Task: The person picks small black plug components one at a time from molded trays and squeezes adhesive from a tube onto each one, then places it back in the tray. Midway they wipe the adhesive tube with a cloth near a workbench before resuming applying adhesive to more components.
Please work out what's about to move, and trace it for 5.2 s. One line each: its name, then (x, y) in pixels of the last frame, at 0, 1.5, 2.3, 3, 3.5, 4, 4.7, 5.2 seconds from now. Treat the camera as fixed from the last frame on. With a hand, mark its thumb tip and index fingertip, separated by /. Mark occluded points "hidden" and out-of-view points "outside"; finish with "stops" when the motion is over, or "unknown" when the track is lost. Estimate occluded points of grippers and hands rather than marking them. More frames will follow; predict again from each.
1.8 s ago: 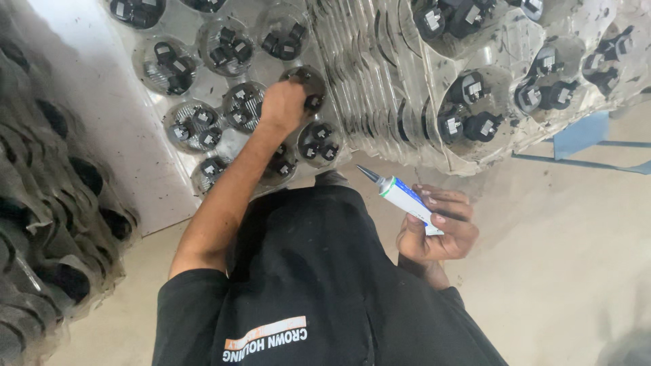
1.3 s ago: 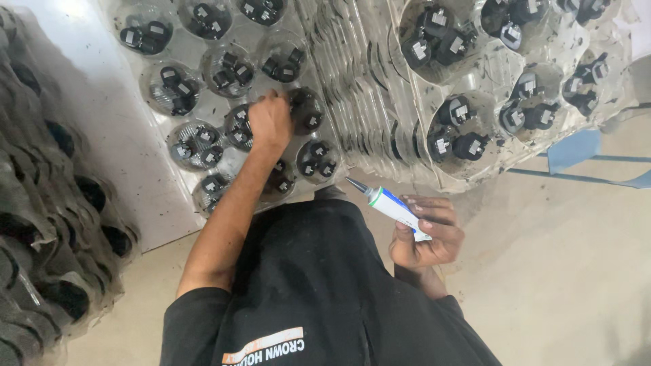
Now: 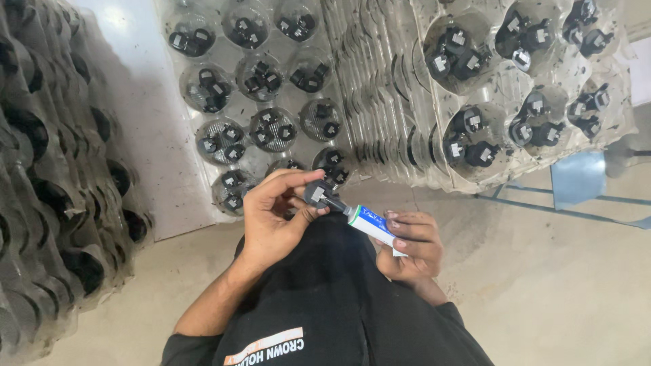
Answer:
white and blue adhesive tube: (373, 226) (387, 222) (375, 222) (393, 216) (398, 213) (400, 215) (368, 206) (363, 217)
small black plug component: (318, 193) (328, 196) (328, 200) (309, 125) (310, 122) stops
small black plug component: (322, 110) (322, 110) (322, 110) (322, 110) (322, 110) (331, 99) (296, 177) (304, 184)
left hand: (319, 203)/(319, 175) (330, 209)/(331, 178) (319, 208)/(336, 188) (310, 134)/(301, 121) (318, 131)/(304, 117) (331, 100)/(322, 73) (308, 191)/(292, 152) (307, 193)/(304, 165)
right hand: (379, 229)/(401, 239) (390, 227)/(411, 239) (380, 228)/(398, 238) (397, 227)/(416, 237) (404, 226)/(419, 233) (405, 228)/(423, 235) (375, 210)/(398, 199) (373, 224)/(392, 232)

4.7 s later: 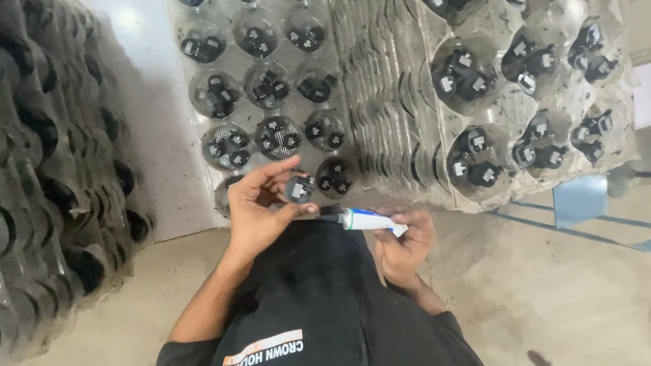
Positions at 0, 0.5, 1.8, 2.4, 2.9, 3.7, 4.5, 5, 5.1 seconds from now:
white and blue adhesive tube: (368, 221) (363, 232) (361, 225) (370, 223) (366, 228) (405, 247) (405, 237) (379, 229) (378, 229)
small black plug component: (298, 190) (306, 198) (317, 190) (323, 202) (317, 206) (325, 122) (329, 117) stops
left hand: (309, 203)/(295, 164) (308, 206)/(307, 178) (321, 203)/(320, 171) (317, 214)/(324, 189) (305, 212)/(328, 193) (321, 114)/(330, 113) (314, 103)/(322, 96) (219, 99)/(213, 89) (224, 99)/(214, 90)
right hand: (375, 224)/(398, 215) (373, 239)/(391, 249) (369, 235)/(384, 243) (377, 230)/(395, 241) (372, 233)/(390, 245) (409, 257)/(430, 263) (411, 246)/(431, 247) (389, 232)/(407, 229) (387, 232)/(403, 227)

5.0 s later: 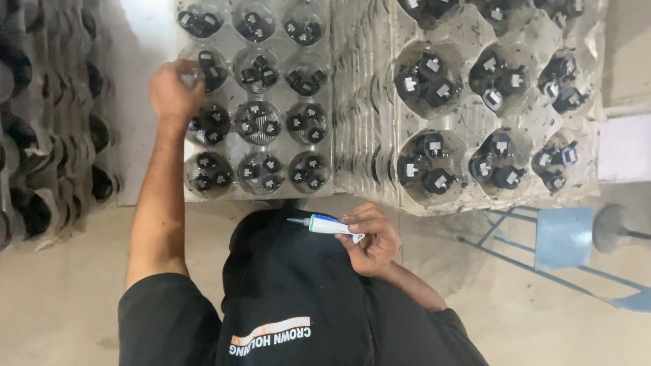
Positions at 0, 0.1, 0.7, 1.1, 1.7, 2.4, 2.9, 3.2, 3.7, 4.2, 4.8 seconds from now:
white and blue adhesive tube: (329, 225) (328, 225) (293, 202) (280, 172) (253, 183) (254, 187) (257, 189) (264, 184) (256, 181) (251, 180) (273, 180)
small black plug component: (205, 59) (205, 59) (205, 56) (188, 97) (190, 151) (198, 154) (196, 153) (203, 156) (203, 162) (199, 158) (192, 59)
left hand: (201, 74)/(196, 62) (206, 74)/(198, 64) (214, 55)/(200, 47) (199, 109)/(174, 95) (199, 165)/(191, 131) (211, 172)/(203, 135) (210, 171)/(203, 132) (215, 175)/(216, 141) (209, 175)/(226, 151) (202, 172)/(222, 150) (190, 66)/(190, 51)
right hand: (339, 231)/(354, 228) (338, 230)/(352, 226) (303, 210)/(319, 203) (282, 185)/(302, 174) (263, 187)/(279, 195) (264, 190)/(277, 200) (265, 191)/(278, 203) (269, 189)/(289, 198) (261, 186)/(280, 197) (258, 188)/(275, 194) (278, 189)/(298, 193)

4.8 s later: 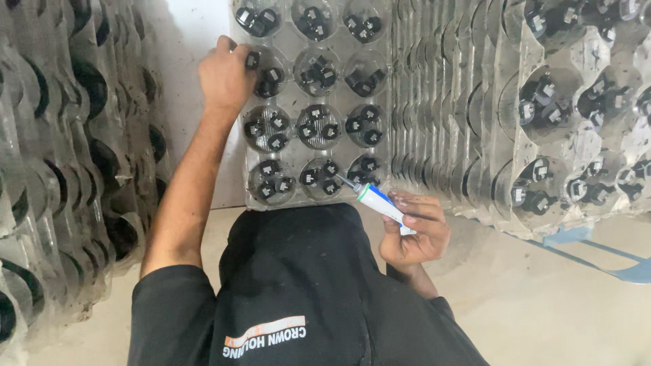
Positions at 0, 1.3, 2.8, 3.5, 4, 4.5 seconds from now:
white and blue adhesive tube: (381, 203) (378, 188) (361, 213) (372, 207) (368, 212) (360, 211)
small black plug component: (265, 88) (285, 156) (303, 178) (316, 186) (317, 192) (311, 194)
left hand: (247, 67)/(248, 51) (291, 163)/(269, 145) (310, 191)/(307, 156) (316, 195)/(322, 166) (311, 199)/(324, 176) (306, 202)/(318, 177)
right hand: (387, 212)/(411, 218) (382, 197)/(405, 189) (369, 215)/(386, 231) (375, 215)/(400, 226) (373, 214)/(395, 230) (368, 218)/(390, 226)

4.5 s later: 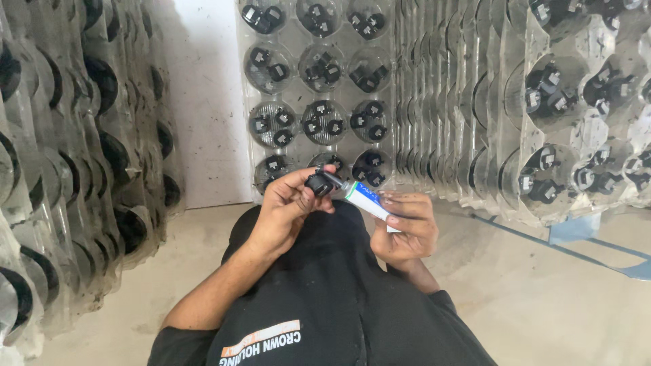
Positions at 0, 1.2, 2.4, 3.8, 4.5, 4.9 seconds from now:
white and blue adhesive tube: (368, 201) (401, 180) (376, 194) (376, 218) (381, 210) (377, 207)
small black plug component: (319, 184) (264, 75) (267, 83) stops
small black plug component: (278, 72) (278, 72) (312, 170) (319, 180) (334, 190) (332, 186)
left hand: (313, 193)/(325, 169) (280, 86)/(261, 64) (316, 180)/(305, 151) (321, 192)/(318, 160) (329, 202)/(338, 175) (324, 195)/(337, 172)
right hand: (376, 209)/(399, 216) (405, 190)/(428, 192) (379, 201)/(407, 194) (380, 221)/(402, 232) (386, 214)/(411, 227) (383, 209)/(406, 223)

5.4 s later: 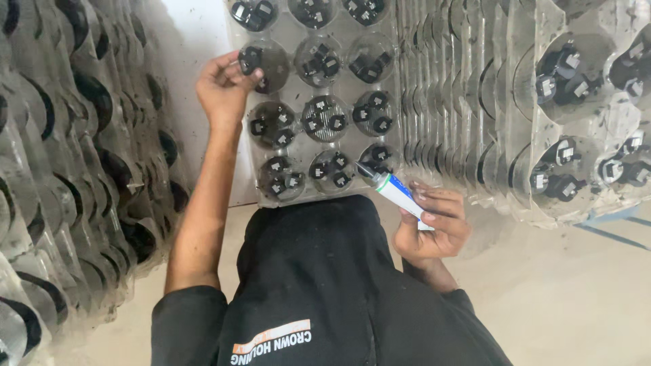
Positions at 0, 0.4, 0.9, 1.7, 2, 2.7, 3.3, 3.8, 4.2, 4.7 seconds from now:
white and blue adhesive tube: (401, 195) (401, 196) (412, 183) (395, 184) (385, 191) (372, 200) (375, 202) (369, 200) (390, 203) (384, 202)
small black plug component: (249, 61) (279, 68) stops
small black plug component: (264, 10) (264, 10) outside (308, 137) (310, 166) (310, 170) (312, 169) (322, 170) (327, 181) (330, 185)
left hand: (260, 72)/(240, 52) (277, 77)/(279, 55) outside (314, 149)/(295, 119) (320, 173)/(312, 146) (315, 180)/(313, 147) (322, 181)/(316, 146) (330, 181)/(326, 148) (326, 189)/(337, 160) (325, 192)/(339, 167)
right hand: (402, 204)/(430, 213) (404, 205)/(429, 211) (417, 191)/(441, 197) (397, 190)/(429, 196) (389, 199)/(423, 207) (377, 217)/(403, 220) (387, 207)/(406, 220) (378, 208)/(401, 219) (396, 204)/(422, 221) (392, 205)/(415, 222)

